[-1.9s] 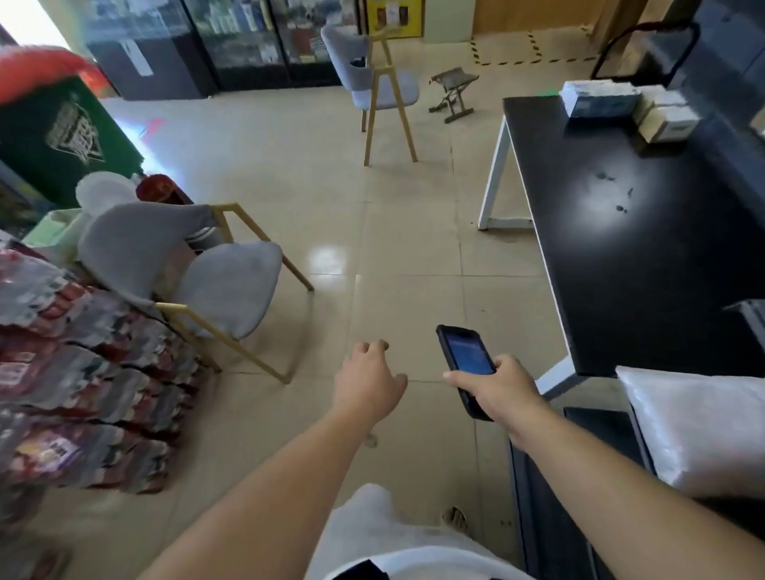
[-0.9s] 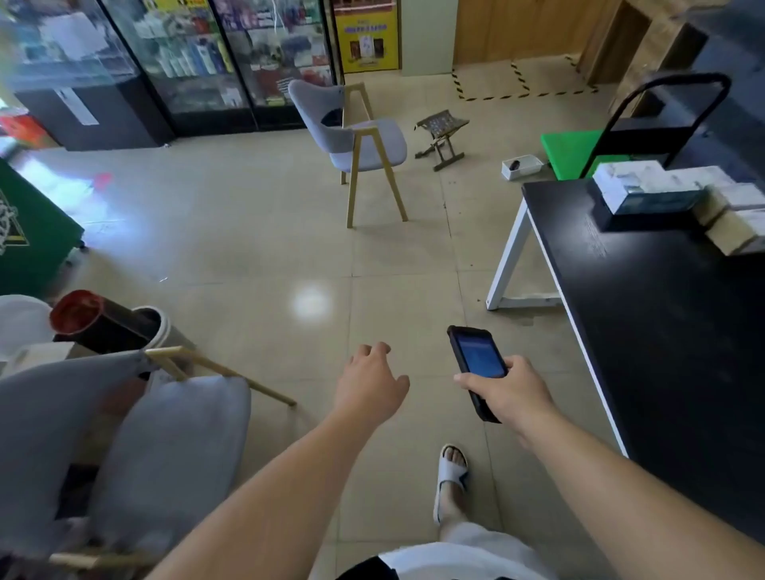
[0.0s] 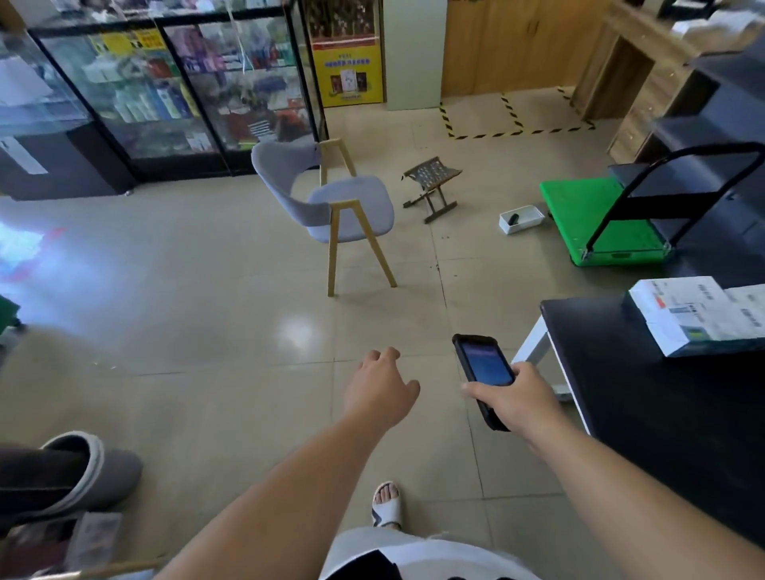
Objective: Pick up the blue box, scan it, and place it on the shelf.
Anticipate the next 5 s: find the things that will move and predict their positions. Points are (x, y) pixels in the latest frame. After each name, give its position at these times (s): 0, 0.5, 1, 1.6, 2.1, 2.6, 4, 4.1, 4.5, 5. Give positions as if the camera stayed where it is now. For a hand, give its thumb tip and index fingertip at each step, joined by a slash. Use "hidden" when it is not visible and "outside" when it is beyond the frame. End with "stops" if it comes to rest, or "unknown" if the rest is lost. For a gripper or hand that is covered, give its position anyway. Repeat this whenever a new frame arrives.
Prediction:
black handheld scanner: (486, 374) (552, 313) (704, 348) outside outside outside outside outside outside outside
blue box with white label: (710, 326) (710, 326) (710, 326) (710, 326) (719, 330) (737, 363) outside outside outside outside
left hand: (413, 379)/(394, 348) (481, 308)/(467, 284) (620, 312)/(608, 292) (706, 319)/(692, 300) (712, 339)/(688, 308) (705, 360)/(711, 332) (764, 362)/outside (764, 357)/outside (753, 340)/(763, 286) (751, 340)/(763, 291)
right hand: (462, 387)/(498, 379) (529, 316)/(561, 318) (681, 335)/(712, 363) (751, 351)/outside outside outside outside outside outside outside

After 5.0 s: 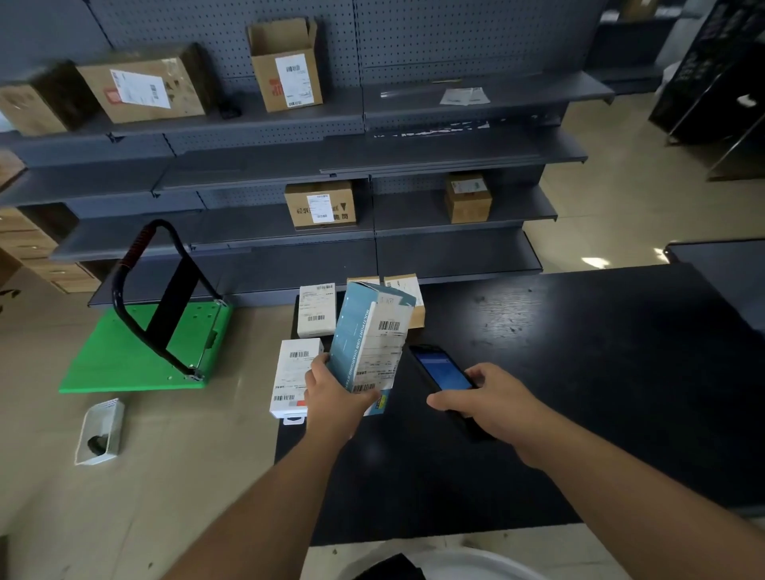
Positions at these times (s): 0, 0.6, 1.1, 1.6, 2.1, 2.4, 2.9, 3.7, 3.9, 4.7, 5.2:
black handheld scanner: (447, 379) (445, 380) (577, 414) outside outside outside outside hidden hidden hidden outside
blue box with white label: (372, 343) (373, 337) (466, 355) outside outside outside outside outside outside outside outside
left hand: (376, 393)/(327, 356) (377, 386)/(331, 346) (470, 402)/(424, 356) (764, 529)/(691, 437) outside outside outside outside outside outside outside
right hand: (425, 391)/(459, 366) (423, 395)/(460, 373) (551, 418)/(592, 418) outside outside outside outside unknown

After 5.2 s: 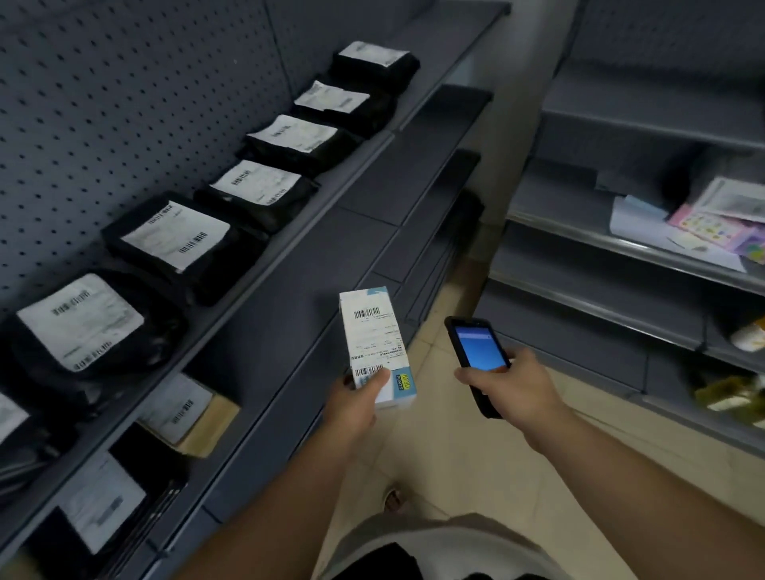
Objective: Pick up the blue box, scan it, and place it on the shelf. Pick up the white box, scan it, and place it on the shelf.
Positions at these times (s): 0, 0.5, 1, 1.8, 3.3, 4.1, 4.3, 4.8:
black handheld scanner: (480, 359) (401, 292) (357, 296) (325, 306) (317, 345) outside outside hidden
blue box with white label: (375, 346) (323, 325) (285, 341) (251, 345) (260, 329) hidden hidden hidden
left hand: (387, 375)/(375, 379) (339, 338)/(331, 358) (299, 356)/(300, 374) (251, 345)/(248, 371) (299, 429)/(279, 467) outside outside unknown
right hand: (455, 373)/(491, 361) (389, 308)/(413, 292) (349, 312)/(365, 296) (318, 319)/(329, 296) (322, 362)/(316, 341) outside outside unknown

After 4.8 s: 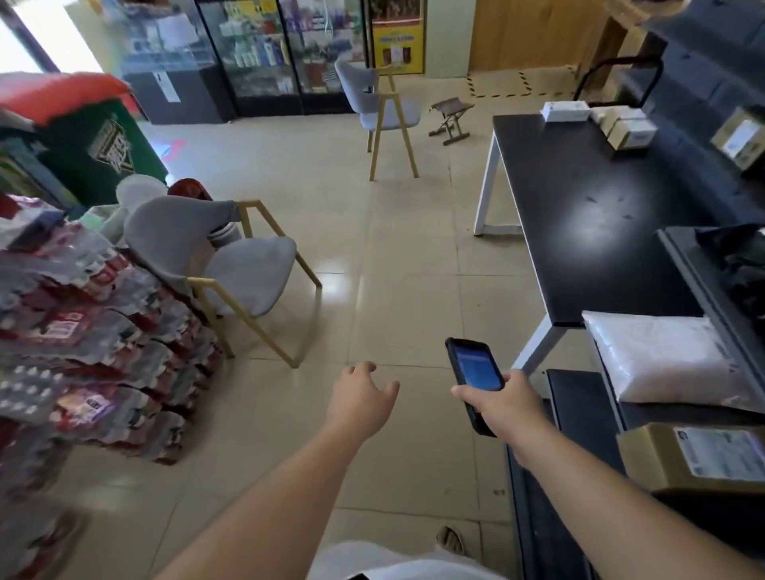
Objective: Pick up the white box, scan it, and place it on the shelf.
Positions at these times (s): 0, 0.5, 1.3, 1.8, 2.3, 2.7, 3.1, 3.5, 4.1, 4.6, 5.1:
black handheld scanner: (477, 377) (458, 247) (464, 136) (463, 101) (459, 79) (482, 67) (522, 69) (543, 76) (561, 91) (555, 106) (554, 109)
left hand: (395, 378)/(371, 366) (399, 262)/(380, 259) (421, 146)/(408, 148) (430, 114)/(418, 118) (432, 86)/(422, 91) (457, 69)/(448, 72) (499, 64)/(492, 68) (527, 73)/(524, 76) (548, 89)/(545, 91) (560, 103)/(558, 101) (558, 110)/(555, 113)
right hand: (453, 385)/(491, 380) (440, 253)/(468, 252) (452, 141)/(471, 142) (453, 104)/(468, 105) (451, 81)/(466, 81) (474, 67)/(489, 72) (511, 66)/(528, 76) (534, 70)/(546, 83) (555, 82)/(564, 101) (551, 96)/(558, 117) (550, 98)/(556, 120)

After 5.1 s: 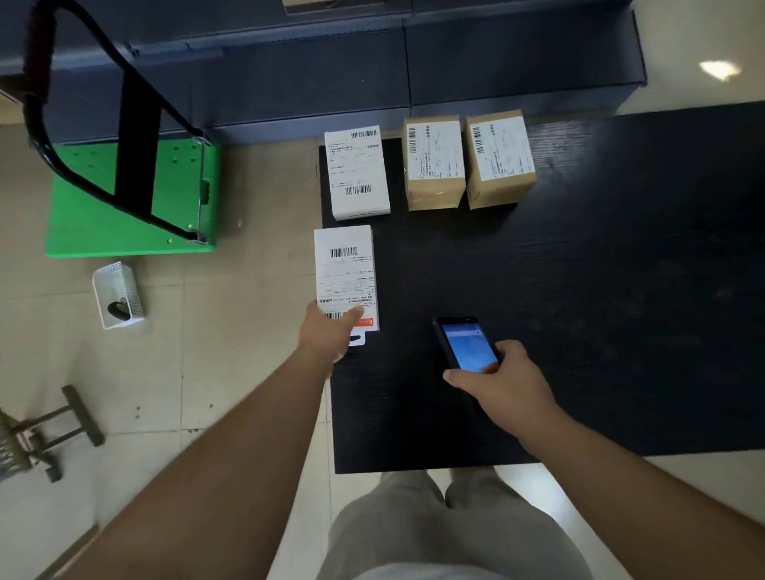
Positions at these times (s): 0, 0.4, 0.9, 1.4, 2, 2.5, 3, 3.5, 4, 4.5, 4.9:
black handheld scanner: (469, 353) (477, 370) (527, 384) (591, 400) (606, 418) (601, 404) outside outside outside outside outside
white box with hang tab and orange mark: (345, 277) (352, 296) (401, 303) (413, 273) (417, 267) (418, 276) (545, 327) outside outside outside outside
left hand: (356, 307)/(332, 306) (366, 328)/(332, 323) (405, 356)/(372, 329) (432, 344)/(383, 306) (430, 346)/(385, 302) (429, 346)/(387, 306) (536, 384)/(511, 349) outside outside outside outside
right hand: (445, 369)/(493, 344) (453, 388)/(506, 358) (502, 423)/(555, 360) (570, 469)/(610, 363) (578, 495)/(621, 387) (569, 461)/(624, 356) (741, 467)/outside outside outside outside outside

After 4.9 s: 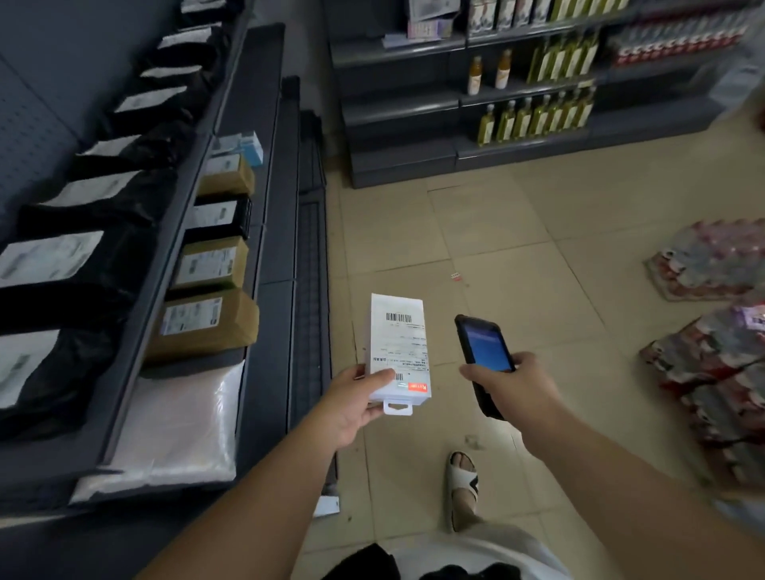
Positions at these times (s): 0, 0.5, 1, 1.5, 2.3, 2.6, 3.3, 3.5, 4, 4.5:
black handheld scanner: (486, 358) (471, 199) (427, 117) (426, 61) (369, 32) (344, 40) (292, 53) (281, 57) (267, 81) (263, 91)
white box with hang tab and orange mark: (398, 348) (397, 219) (375, 139) (384, 92) (332, 60) (308, 65) (272, 84) (266, 95) (253, 110) (241, 132)
left hand: (394, 377)/(389, 370) (397, 238)/(392, 238) (371, 148)/(365, 156) (383, 98)/(375, 107) (333, 64)/(330, 73) (312, 69)/(311, 77) (283, 85)/(282, 90) (276, 95)/(276, 102) (258, 111)/(259, 116) (247, 132)/(251, 143)
right hand: (461, 367)/(495, 361) (454, 207)/(476, 205) (414, 124)/(435, 121) (418, 68)/(435, 61) (359, 33)/(374, 40) (337, 42)/(349, 45) (293, 54)/(298, 61) (281, 51)/(286, 71) (269, 78)/(267, 85) (263, 87)/(261, 97)

